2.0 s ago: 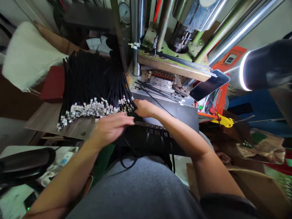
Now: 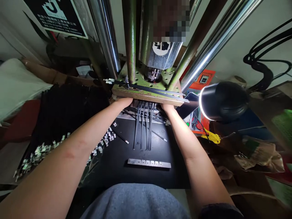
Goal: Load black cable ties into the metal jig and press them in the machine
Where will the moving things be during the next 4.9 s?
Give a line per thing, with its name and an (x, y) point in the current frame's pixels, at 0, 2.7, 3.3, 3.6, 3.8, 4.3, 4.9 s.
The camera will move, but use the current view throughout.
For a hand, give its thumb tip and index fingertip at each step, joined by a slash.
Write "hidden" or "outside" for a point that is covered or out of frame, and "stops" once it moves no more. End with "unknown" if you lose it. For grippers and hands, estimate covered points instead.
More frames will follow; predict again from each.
slotted metal jig bar: (149, 163) (149, 163) (149, 163) (149, 163) (145, 163) (141, 166) (144, 170)
small bunch of black cable ties: hidden hidden (188, 143) (204, 192) (167, 189) (158, 199) (152, 186)
left hand: (134, 94)/(134, 92) (93, 214)/(100, 206) (108, 138)/(119, 132) unknown

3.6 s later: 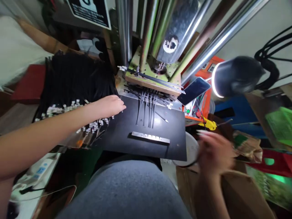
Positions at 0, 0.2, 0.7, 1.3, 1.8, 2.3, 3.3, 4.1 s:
slotted metal jig bar: (151, 137) (147, 137) (143, 138) (147, 139) (147, 139) (149, 139) (151, 138) (152, 141)
small bunch of black cable ties: (198, 155) (166, 154) (157, 162) (152, 152) (152, 152) (161, 158) (153, 153) (155, 155)
right hand: (207, 142)/(201, 133) (158, 140)/(154, 140) (154, 141)/(149, 143) (131, 128)/(130, 130) (172, 128)/(168, 127) (168, 143)/(163, 144) (159, 143)/(153, 145) (161, 141)/(156, 142)

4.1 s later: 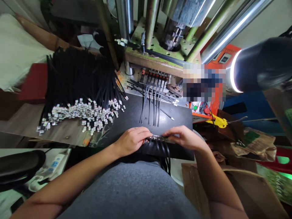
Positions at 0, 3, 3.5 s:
slotted metal jig bar: (155, 75) (156, 79) (169, 115)
small bunch of black cable ties: (152, 102) (147, 105) (158, 125)
small bunch of black cable ties: (160, 152) (150, 103) (150, 103)
right hand: (166, 138)/(161, 139) (167, 87)/(167, 84) (179, 122)/(173, 113)

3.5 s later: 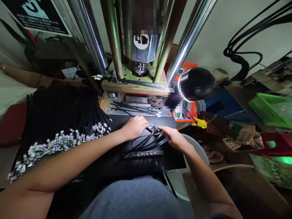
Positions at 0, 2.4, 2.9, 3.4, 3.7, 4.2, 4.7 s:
slotted metal jig bar: (154, 130) hidden (159, 136) (159, 136) (155, 137) (127, 155) (115, 159)
right hand: (164, 135)/(157, 127) (150, 135)/(141, 139) (167, 164)/(165, 159) (166, 176)/(162, 171) (162, 148)/(164, 142) (139, 152)/(136, 151) (93, 137)/(101, 138)

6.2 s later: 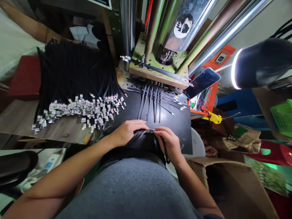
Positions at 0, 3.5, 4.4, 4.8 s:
slotted metal jig bar: hidden (153, 89) (169, 126) (175, 128)
small bunch of black cable ties: (151, 102) (147, 108) (160, 132) (172, 135)
left hand: (146, 134)/(150, 131) (148, 78)/(152, 74) (165, 117)/(169, 112) (188, 120)/(191, 111)
right hand: (158, 134)/(153, 134) (174, 91)/(172, 87) (191, 130)/(187, 123) (199, 127)/(194, 123)

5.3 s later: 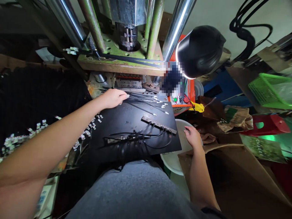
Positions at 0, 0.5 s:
left hand: (128, 97)/(127, 97) (154, 137)/(142, 141)
right hand: (186, 128)/(185, 127) (163, 128)/(153, 119)

